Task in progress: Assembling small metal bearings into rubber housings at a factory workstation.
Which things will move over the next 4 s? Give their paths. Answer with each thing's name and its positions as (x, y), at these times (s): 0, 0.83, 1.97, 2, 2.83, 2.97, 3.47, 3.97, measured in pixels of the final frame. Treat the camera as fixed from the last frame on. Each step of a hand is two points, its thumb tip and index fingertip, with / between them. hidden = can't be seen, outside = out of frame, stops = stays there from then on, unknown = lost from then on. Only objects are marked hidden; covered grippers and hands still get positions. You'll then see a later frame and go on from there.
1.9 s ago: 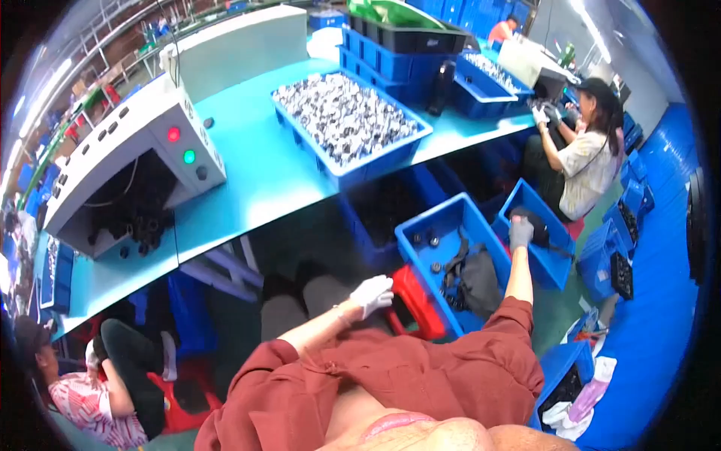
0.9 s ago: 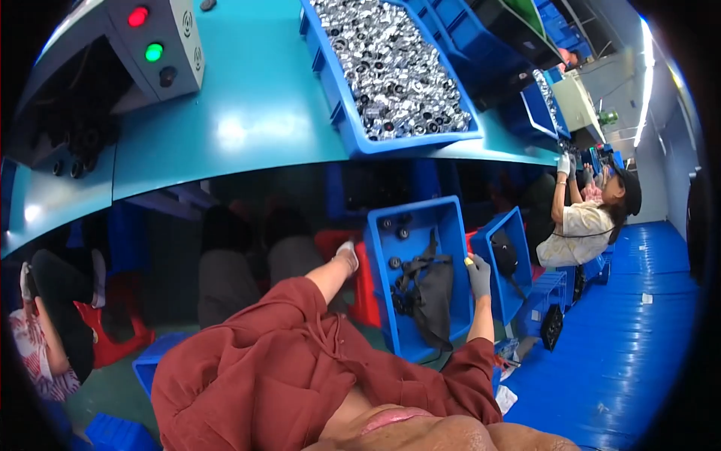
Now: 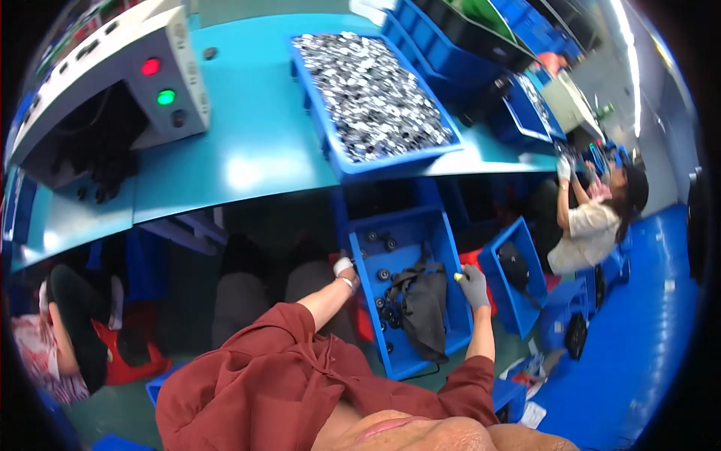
blue plastic bin with dark bag and wheels: (410, 291) (404, 294) (418, 298) (415, 295) (405, 274) (418, 280) (407, 247) (407, 247)
black rubber tire: hidden hidden hidden hidden hidden hidden (445, 180) (253, 197)
left hand: (341, 248)/(354, 254) (333, 225)/(348, 234) (233, 307)/(231, 310) (238, 303)/(236, 306) (233, 268)/(233, 264) (220, 278)/(223, 277) (202, 267)/(210, 259) (244, 190)/(271, 181)
right hand: (456, 276)/(459, 270) (455, 280)/(459, 272) (463, 276)/(465, 276) (463, 278)/(467, 280) (466, 266)/(465, 266) (477, 262)/(473, 263) (479, 168)/(443, 150) (258, 196)/(240, 185)

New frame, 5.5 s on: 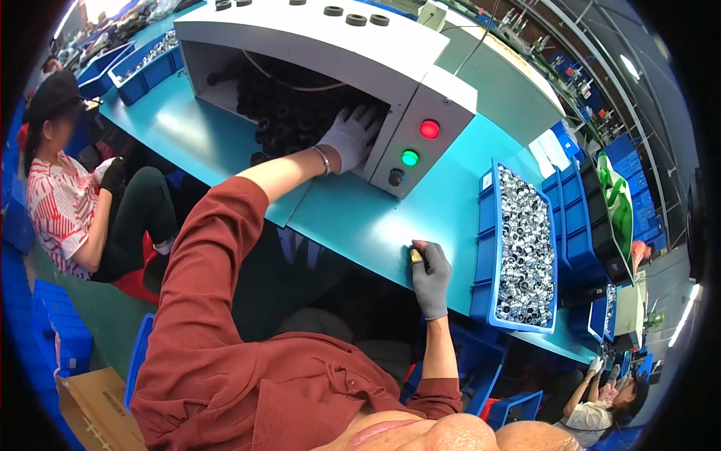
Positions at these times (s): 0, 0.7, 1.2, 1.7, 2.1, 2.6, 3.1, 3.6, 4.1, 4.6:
black rubber tire: hidden hidden hidden hidden hidden (336, 228) (387, 294) (392, 328) (395, 307) (398, 283)
left hand: (371, 146)/(381, 120) (379, 99)/(379, 87) (371, 78)/(365, 75) (370, 83)/(364, 79) (375, 96)/(368, 91) (329, 219)/(343, 209) (375, 291)/(398, 276) (379, 324)/(400, 310) (383, 299)/(398, 299) (381, 269)/(401, 278)
right hand: (420, 256)/(417, 244) (420, 257)/(417, 246) (416, 264)/(412, 247) (415, 260)/(413, 247) (425, 248)/(427, 230) (426, 251)/(426, 238) (423, 250)/(432, 236) (419, 247)/(419, 235) (429, 250)/(433, 238) (437, 256)/(440, 242)

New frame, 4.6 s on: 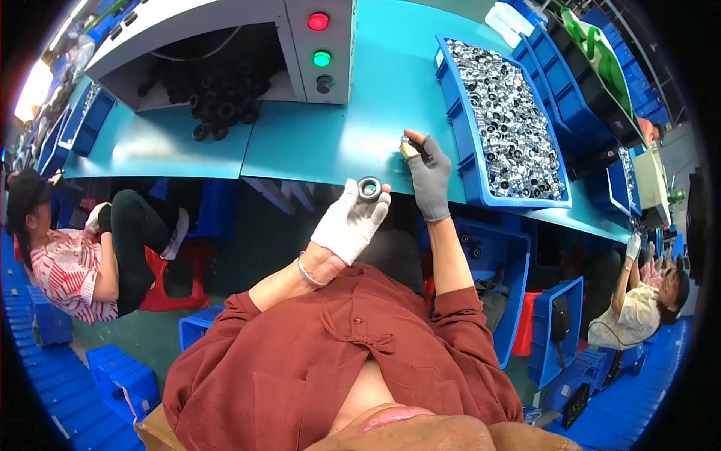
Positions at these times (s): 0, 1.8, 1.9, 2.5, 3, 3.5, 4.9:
black rubber tire: (370, 188) (409, 164) (408, 164) (409, 156) (406, 158) (409, 159) (293, 180)
chrome metal hub: (406, 140) (410, 168) (409, 168) (411, 160) (408, 161) (409, 159) hidden
left hand: (346, 181)/(371, 183) (403, 165)/(404, 155) (404, 168)/(405, 156) (407, 161)/(405, 150) (400, 158)/(398, 142) (403, 163)/(404, 147) (299, 187)/(293, 173)
right hand: (407, 149)/(406, 133) (417, 173)/(416, 152) (416, 174)/(415, 154) (413, 167)/(412, 144) (418, 163)/(409, 144) (425, 162)/(416, 148) (337, 92)/(326, 96)

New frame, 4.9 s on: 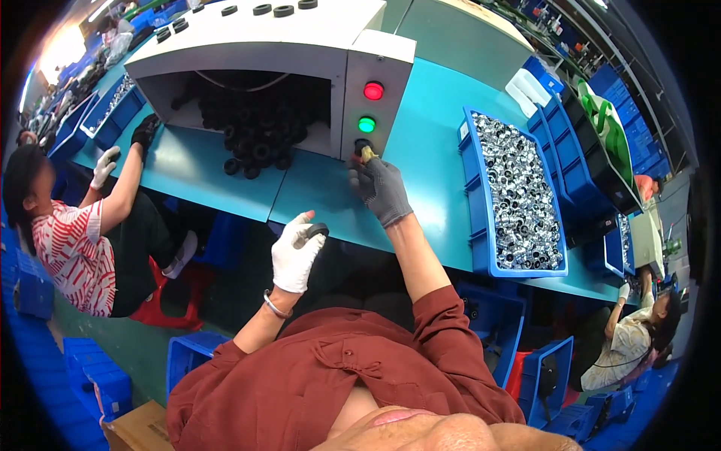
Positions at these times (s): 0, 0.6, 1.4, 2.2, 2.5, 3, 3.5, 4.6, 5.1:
black rubber tire: (317, 232) (318, 236) (341, 227) (408, 247) (414, 243) (421, 243) (431, 248) (432, 226) (437, 206)
chrome metal hub: hidden hidden hidden (408, 246) (413, 242) (420, 242) (432, 249) (432, 226) (437, 206)
left hand: (322, 240)/(317, 225) (323, 244)/(320, 229) (340, 229)/(345, 220) (394, 235)/(399, 245) (399, 234)/(404, 244) (408, 240)/(412, 242) (415, 230)/(432, 240) (420, 214)/(434, 221) (434, 204)/(438, 194)
right hand: (368, 154)/(358, 155) (368, 154)/(359, 156) (388, 175)/(371, 182) (420, 234)/(404, 237) (435, 235)/(417, 233) (436, 241)/(426, 231) (428, 259)/(435, 235) (534, 240)/(538, 232) (536, 233)/(537, 219)

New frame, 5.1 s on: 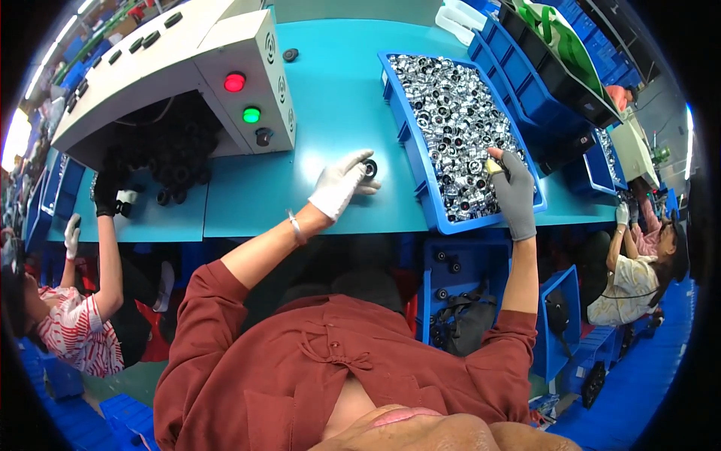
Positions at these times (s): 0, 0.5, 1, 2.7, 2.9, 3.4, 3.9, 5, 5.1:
black rubber tire: (367, 169) (352, 154) stops
chrome metal hub: (368, 169) (352, 152) stops
black rubber tire: hidden hidden hidden hidden hidden hidden (268, 205) (358, 219) (357, 218)
chrome metal hub: hidden hidden hidden hidden hidden hidden (460, 173) (391, 228) (391, 228)
left hand: (365, 168)/(371, 154) (340, 167)/(336, 140) (351, 176)/(341, 141) (223, 78)/(220, 72) (213, 86)/(213, 79) (223, 94)/(222, 80) (270, 213)/(273, 192) (339, 218)/(364, 201) (341, 218)/(362, 201)
right hand: (495, 168)/(492, 151) (503, 179)/(500, 162) (504, 178)/(502, 159) (478, 160)/(474, 144) (474, 155)/(471, 138) (479, 161)/(478, 144) (465, 185)/(459, 159) (394, 242)/(390, 218) (394, 240)/(390, 217)

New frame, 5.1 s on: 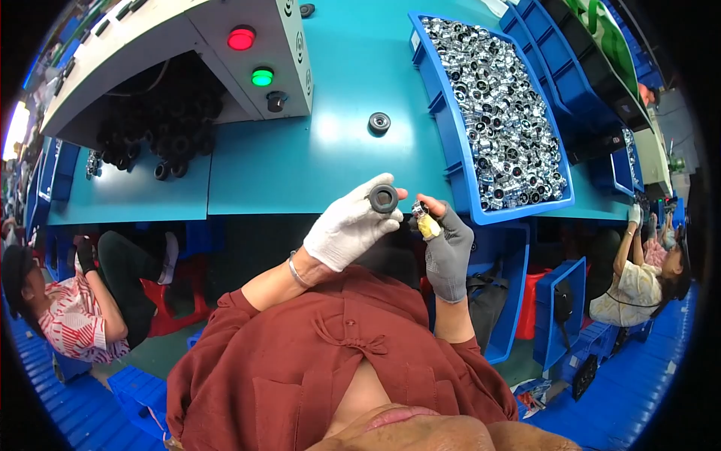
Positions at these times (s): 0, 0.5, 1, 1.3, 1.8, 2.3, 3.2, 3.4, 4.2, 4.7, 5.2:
black rubber tire: (383, 198) (381, 199) (379, 202) (380, 200) (379, 192) (382, 188) (380, 167) (384, 171) (374, 184) (384, 190) (387, 194)
chrome metal hub: (418, 210) (414, 206) (407, 202) (385, 199) (380, 195) (384, 194) hidden hidden (378, 189) (384, 192) (387, 194)
left hand: (366, 199)/(388, 177) (385, 216)/(377, 178) (386, 222)/(380, 183) (386, 219)/(383, 182) (379, 206)/(375, 178) (386, 194)/(378, 177) (383, 167)/(377, 156) (385, 177)/(384, 160) (373, 185)/(376, 180) (376, 191)/(380, 189) (376, 193)/(380, 199)
right hand: (420, 224)/(418, 198) (417, 218)/(413, 194) (410, 214)/(405, 192) (393, 212)/(390, 186) (389, 205)/(389, 182) (392, 198)/(387, 176) (394, 188)/(389, 158) (402, 182)/(393, 152) (392, 189)/(381, 172) (405, 191)/(395, 161) (379, 215)/(380, 180)

